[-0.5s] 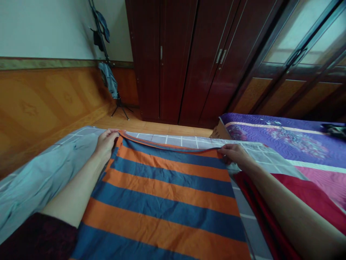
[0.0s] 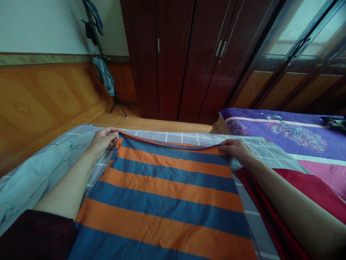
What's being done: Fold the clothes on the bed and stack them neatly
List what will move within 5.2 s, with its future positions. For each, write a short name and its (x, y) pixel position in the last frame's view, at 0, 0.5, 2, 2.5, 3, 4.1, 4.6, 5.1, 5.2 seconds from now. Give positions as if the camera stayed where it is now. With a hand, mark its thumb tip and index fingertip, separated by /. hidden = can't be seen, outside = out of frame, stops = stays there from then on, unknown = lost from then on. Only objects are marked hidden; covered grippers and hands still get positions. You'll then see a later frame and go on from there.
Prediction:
orange and blue striped T-shirt: (164, 209) (164, 209) (170, 204) (171, 202) (172, 201) (169, 201) (164, 208) stops
left hand: (120, 135)/(121, 132) (108, 131)/(108, 130) (127, 142)/(128, 137) (122, 134)/(127, 132) (126, 137)/(126, 138) (118, 138)/(118, 140) (126, 139)/(122, 141) (119, 137)/(119, 141) (121, 136)/(119, 140)

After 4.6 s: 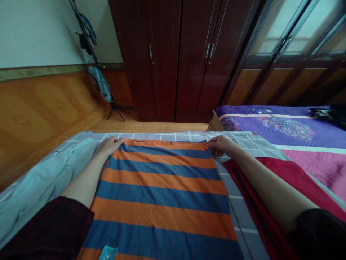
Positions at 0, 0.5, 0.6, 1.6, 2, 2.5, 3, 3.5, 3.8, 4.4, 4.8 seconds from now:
orange and blue striped T-shirt: (161, 202) (162, 202) (163, 201) (168, 197) (170, 195) (165, 198) (157, 210) (156, 218) (155, 223) (150, 244) (151, 242)
left hand: (123, 142)/(120, 145) (117, 141)/(117, 144) (118, 140)/(117, 144) (124, 139)/(120, 137) (155, 151)/(153, 141) (112, 165)/(113, 154) (86, 180)/(89, 183) (94, 194)/(92, 190) (84, 203)/(86, 203) (75, 241)/(84, 234) (52, 254)/(52, 250)
right hand: (206, 146)/(209, 148) (214, 143)/(215, 144) (212, 143)/(213, 145) (196, 146)/(194, 141) (187, 156)/(185, 144) (187, 154)/(185, 143) (187, 178)/(186, 162) (190, 188)/(190, 170) (198, 185)/(198, 169) (196, 187)/(196, 168) (181, 212)/(178, 181)

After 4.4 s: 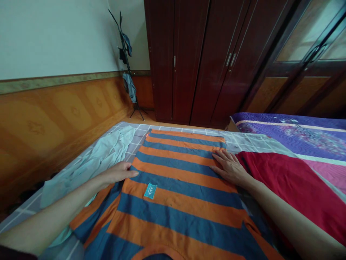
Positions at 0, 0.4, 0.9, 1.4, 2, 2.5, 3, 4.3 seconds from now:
orange and blue striped T-shirt: (180, 188) (179, 189) (177, 190) (175, 196) (177, 194) (178, 195) (180, 195) (182, 192)
left hand: (140, 174)/(140, 175) (128, 178)/(125, 178) (114, 182)/(106, 186) (105, 183)/(100, 188) (94, 188)/(96, 188) unknown
right hand: (211, 166)/(211, 155) (199, 178)/(197, 160) (135, 200)/(140, 175) (107, 242)/(117, 200) (107, 249)/(116, 214) outside/(95, 234) outside/(112, 243) (150, 186)/(153, 184)

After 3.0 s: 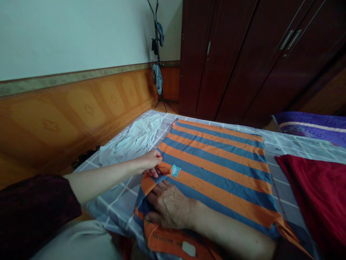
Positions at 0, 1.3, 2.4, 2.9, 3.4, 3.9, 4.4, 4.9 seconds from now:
left hand: (162, 163)/(165, 158) (153, 161)/(156, 154) (163, 162)/(166, 157) (173, 202)/(173, 164) (183, 202)/(190, 174) (195, 192)/(199, 177) (193, 187)/(200, 174) (202, 207)/(220, 202)
right hand: (145, 219)/(148, 199) (178, 167)/(180, 167) (181, 163)/(182, 161) (178, 163)/(179, 164) (221, 164)/(218, 157) outside (298, 245)/(304, 254) (260, 206)/(248, 189)

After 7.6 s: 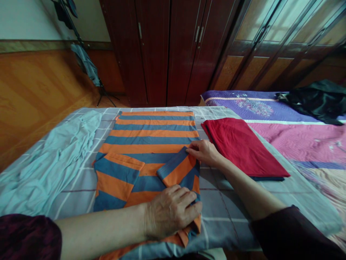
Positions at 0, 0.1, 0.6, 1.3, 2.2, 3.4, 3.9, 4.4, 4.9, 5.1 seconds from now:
orange and blue striped T-shirt: (151, 160) (152, 160) (153, 160) (153, 161) (154, 160) (156, 163) (156, 163) (156, 162) (160, 160) (160, 160)
left hand: (195, 213)/(196, 209) (195, 215)/(194, 213) (191, 215)/(189, 209) (172, 199)/(174, 200) (152, 163)/(152, 166) outside/(116, 237) unknown
right hand: (187, 149)/(190, 153) (187, 150)/(189, 153) (180, 157)/(178, 144) (172, 174)/(167, 155) (173, 170)/(169, 153) (195, 235)/(183, 225) (193, 228)/(182, 225) (192, 233)/(176, 230) (173, 159)/(168, 144) (170, 144)/(169, 132)

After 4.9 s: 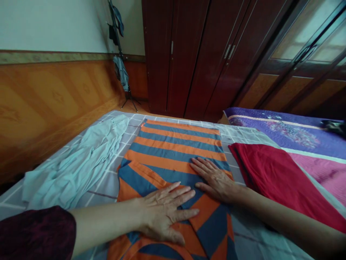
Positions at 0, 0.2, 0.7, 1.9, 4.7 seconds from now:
orange and blue striped T-shirt: (176, 179) (176, 179) (176, 179) (176, 179) (178, 148)
left hand: (184, 246)/(200, 212) (185, 247)/(200, 212) (175, 206)/(185, 179) (172, 193)/(182, 179) (158, 128)/(154, 130)
right hand: (196, 182)/(191, 164) (194, 163)/(193, 149) (167, 150)/(163, 140) (144, 131)/(148, 121) (204, 132)/(207, 137)

